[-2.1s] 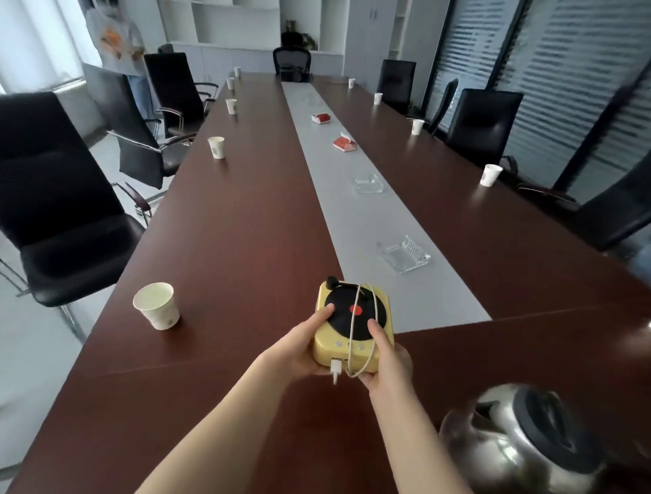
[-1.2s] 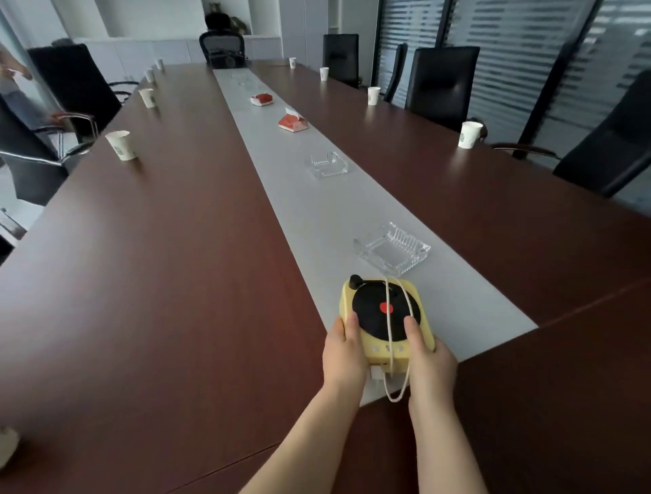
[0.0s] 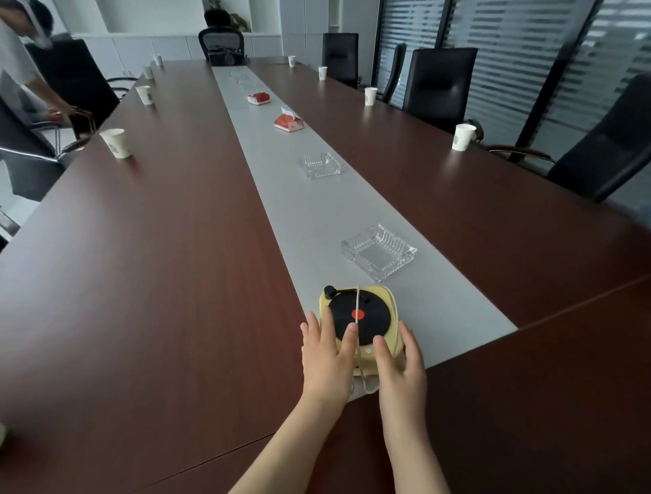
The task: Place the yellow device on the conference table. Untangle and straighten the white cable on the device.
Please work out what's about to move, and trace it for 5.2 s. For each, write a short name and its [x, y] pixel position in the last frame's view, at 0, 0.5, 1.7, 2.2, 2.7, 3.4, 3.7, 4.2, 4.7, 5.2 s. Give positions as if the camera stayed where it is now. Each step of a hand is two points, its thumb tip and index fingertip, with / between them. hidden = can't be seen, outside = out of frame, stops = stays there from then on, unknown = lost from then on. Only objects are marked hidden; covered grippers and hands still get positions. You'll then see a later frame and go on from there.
white cable: [357, 321] [411, 313] [397, 300] [412, 294] [421, 298] [439, 289] [449, 299] [475, 317] [469, 323] [468, 320]
left hand: [354, 323]/[329, 298] [388, 306]/[402, 298] [401, 318]/[411, 321] [421, 300]/[427, 307] [421, 310]/[435, 310] [425, 294]/[439, 299] [449, 324]/[459, 336] [401, 311]/[407, 313] [382, 307]/[387, 315] [359, 313]/[322, 301]
right hand: [373, 336]/[395, 316] [402, 335]/[402, 332] [390, 333]/[383, 330] [418, 316]/[409, 316] [424, 317]/[416, 313] [442, 319]/[428, 324] [452, 329]/[445, 342] [472, 351]/[471, 360] [463, 366]/[484, 357] [394, 311]/[386, 335]

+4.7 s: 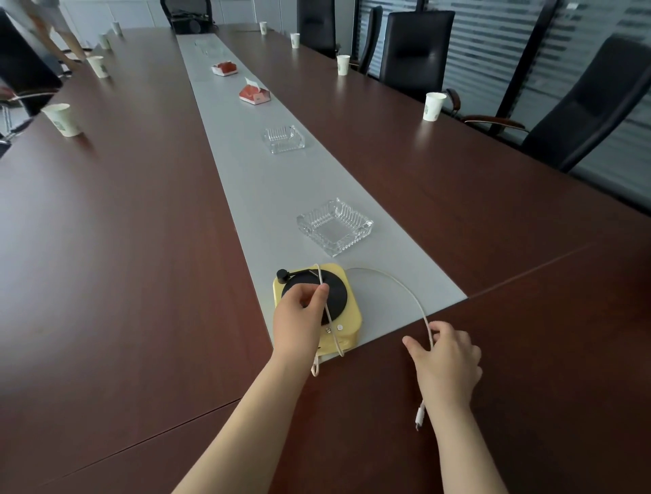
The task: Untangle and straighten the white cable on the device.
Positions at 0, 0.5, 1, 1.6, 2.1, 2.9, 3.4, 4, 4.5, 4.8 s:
yellow turntable-shaped speaker: [323, 306] [316, 308] [320, 299] [309, 266] [303, 277] [318, 306] [312, 313] [318, 303] [333, 262] [344, 238]
white cable: [411, 293] [409, 290] [409, 289] [413, 286] [392, 302] [383, 264] [377, 260] [378, 261] [429, 281] [323, 335]
left hand: [322, 280]/[327, 289] [301, 288]/[267, 278] [308, 284]/[303, 281] [294, 249]/[290, 252] [290, 262]/[284, 260] [300, 286]/[284, 283] [290, 302]/[292, 310] [283, 283]/[295, 276] [273, 287]/[321, 296] [290, 309]/[343, 347]
right hand: [408, 335]/[430, 326] [334, 284]/[332, 309] [354, 276]/[347, 281] [395, 278]/[371, 275] [409, 283]/[381, 279] [342, 303]/[352, 292] [335, 317]/[343, 297] [357, 297]/[348, 300] [378, 259]/[368, 257] [387, 233]/[375, 234]

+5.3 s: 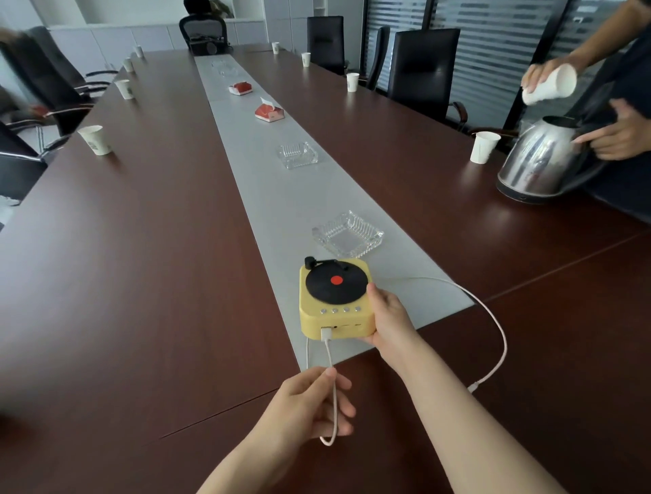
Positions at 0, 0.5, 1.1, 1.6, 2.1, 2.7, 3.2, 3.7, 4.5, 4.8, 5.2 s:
yellow turntable-shaped speaker: [336, 296] [324, 317] [323, 320] [323, 320] [323, 320] [323, 320] [323, 320] [323, 320] [334, 323] [322, 300] [320, 297]
white cable: [334, 407] [369, 399] [376, 400] [385, 393] [363, 395] [435, 326] [425, 335] [420, 339] [392, 351] [393, 336] [393, 313]
left hand: [333, 369]/[349, 392] [365, 368]/[379, 367] [373, 372]/[391, 374] [407, 369]/[428, 379] [383, 385]/[412, 394] [392, 399]/[403, 419] [504, 374]/[540, 388] [573, 474]/outside [372, 354]/[310, 302] [366, 308]/[299, 283] [364, 309]/[302, 293]
right hand: [367, 285]/[363, 290] [349, 311]/[350, 325] [500, 349]/[516, 348] [448, 389]/[451, 380] [435, 429]/[421, 436] [609, 442]/[590, 458] outside outside [452, 434]/[443, 459] unknown

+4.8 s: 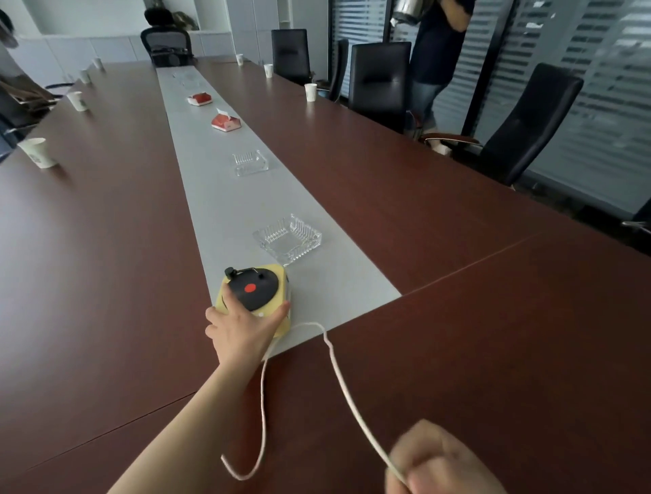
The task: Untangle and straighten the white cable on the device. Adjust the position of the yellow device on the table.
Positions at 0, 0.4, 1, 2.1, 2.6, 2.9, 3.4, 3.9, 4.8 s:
white cable: [330, 330] [326, 307] [321, 323] hidden hidden hidden [263, 401] stops
left hand: [289, 303]/[227, 283] [289, 304]/[231, 293] outside unknown

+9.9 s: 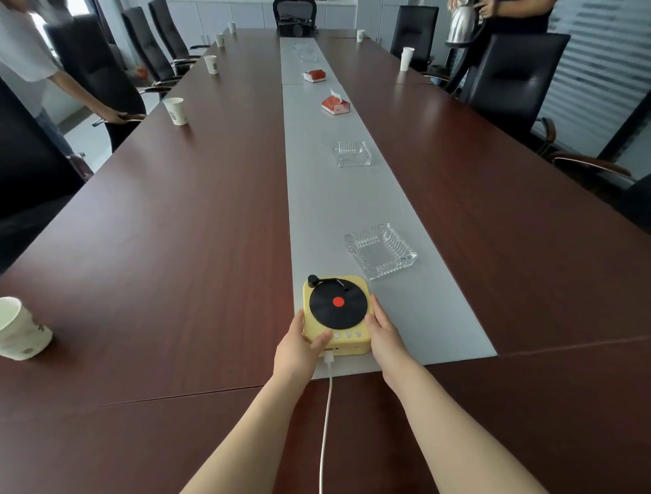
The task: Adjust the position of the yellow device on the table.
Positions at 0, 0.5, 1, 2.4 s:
left hand: [331, 328]/[303, 305] [328, 329]/[303, 305] [326, 330]/[301, 305] [319, 358]/[309, 343]
right hand: [368, 311]/[371, 291] [368, 312]/[370, 302] [369, 313]/[368, 303] [368, 352]/[365, 341]

